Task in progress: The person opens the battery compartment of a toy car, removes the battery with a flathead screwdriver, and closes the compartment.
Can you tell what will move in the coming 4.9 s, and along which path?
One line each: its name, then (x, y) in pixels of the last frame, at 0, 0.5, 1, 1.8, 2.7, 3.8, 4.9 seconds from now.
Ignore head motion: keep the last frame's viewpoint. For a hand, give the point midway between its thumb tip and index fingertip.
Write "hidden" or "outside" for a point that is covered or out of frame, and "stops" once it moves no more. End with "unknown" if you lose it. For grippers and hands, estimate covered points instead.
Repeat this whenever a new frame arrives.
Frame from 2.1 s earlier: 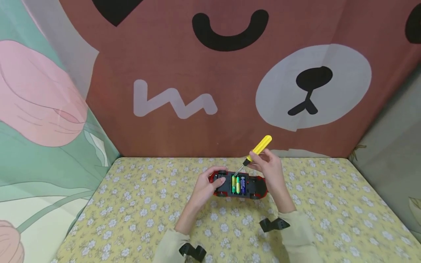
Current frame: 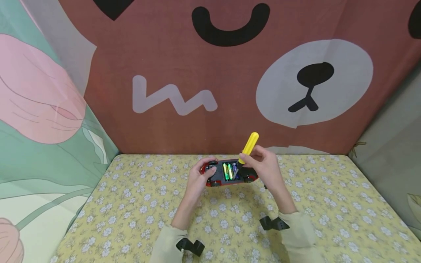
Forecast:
yellow-handled screwdriver: (247, 151) (245, 155) (246, 160) (243, 173) (257, 156) (262, 151) (258, 152)
right hand: (243, 154) (240, 155) (239, 167) (237, 178) (248, 161) (254, 153) (253, 150)

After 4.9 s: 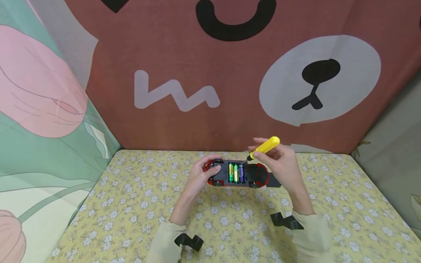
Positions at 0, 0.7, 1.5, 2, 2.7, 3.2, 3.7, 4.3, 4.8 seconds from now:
red toy car with black underside: (237, 173) (238, 173) (239, 175) (242, 180) (239, 176) stops
yellow-handled screwdriver: (261, 150) (263, 147) (263, 145) (271, 146) (281, 146) (293, 162) (300, 173) (300, 182) (303, 186)
green and gold AA battery: (231, 172) (232, 173) (234, 174) (237, 178) (233, 175) stops
left hand: (224, 162) (224, 162) (226, 164) (231, 167) (226, 164) stops
right hand: (256, 147) (261, 144) (261, 142) (268, 140) (281, 136) (293, 154) (302, 167) (302, 176) (305, 179)

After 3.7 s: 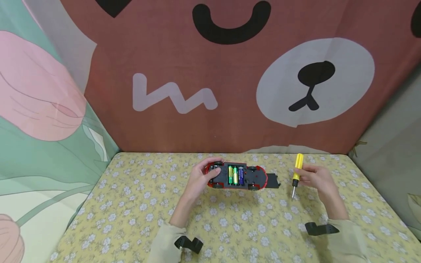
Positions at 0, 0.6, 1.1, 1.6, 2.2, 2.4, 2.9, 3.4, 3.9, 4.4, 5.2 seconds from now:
yellow-handled screwdriver: (297, 174) (295, 184) (298, 187) (293, 186) stops
right hand: (300, 168) (300, 176) (303, 180) (304, 180) (293, 152) (283, 149) (257, 155) (238, 162) (234, 167) stops

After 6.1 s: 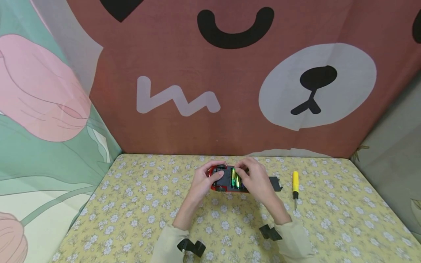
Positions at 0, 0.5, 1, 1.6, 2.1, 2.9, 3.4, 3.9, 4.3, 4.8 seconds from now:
red toy car with black underside: (235, 179) (234, 179) (235, 178) (234, 176) (234, 176) (220, 173) stops
green and gold AA battery: (234, 178) (233, 178) (238, 173) (252, 167) (261, 164) (263, 167) (259, 175) (256, 183) (255, 186) (255, 188)
green and gold AA battery: (237, 181) (237, 183) (238, 182) (235, 176) (234, 176) (220, 173) stops
left hand: (226, 168) (226, 167) (225, 166) (222, 166) (221, 165) (208, 163) stops
right hand: (237, 170) (234, 172) (239, 165) (252, 157) (260, 154) (264, 158) (260, 167) (257, 175) (256, 178) (255, 180)

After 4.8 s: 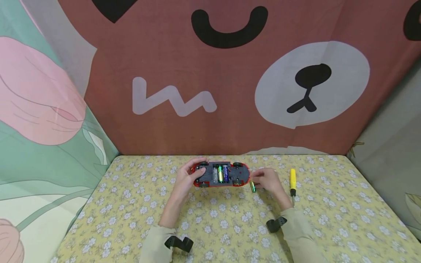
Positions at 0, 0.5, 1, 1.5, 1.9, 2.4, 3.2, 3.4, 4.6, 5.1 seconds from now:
right hand: (252, 179) (255, 180) (261, 167) (258, 160) (252, 161) (237, 169) (226, 179) (226, 181) (221, 179) (222, 177)

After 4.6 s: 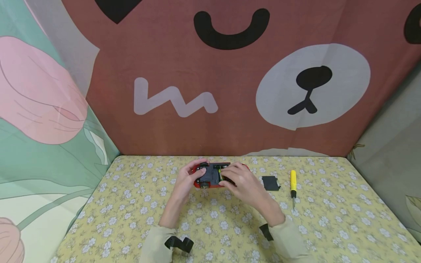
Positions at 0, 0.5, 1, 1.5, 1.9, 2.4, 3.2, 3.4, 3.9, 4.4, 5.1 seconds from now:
green and gold AA battery: (220, 175) (222, 174) (225, 174) (231, 172) (244, 168) (253, 166) (261, 165) (262, 166) (263, 168) (263, 171) (263, 172)
right hand: (221, 180) (223, 178) (223, 175) (231, 167) (243, 158) (253, 155) (262, 155) (264, 156) (264, 159) (265, 161) (265, 163)

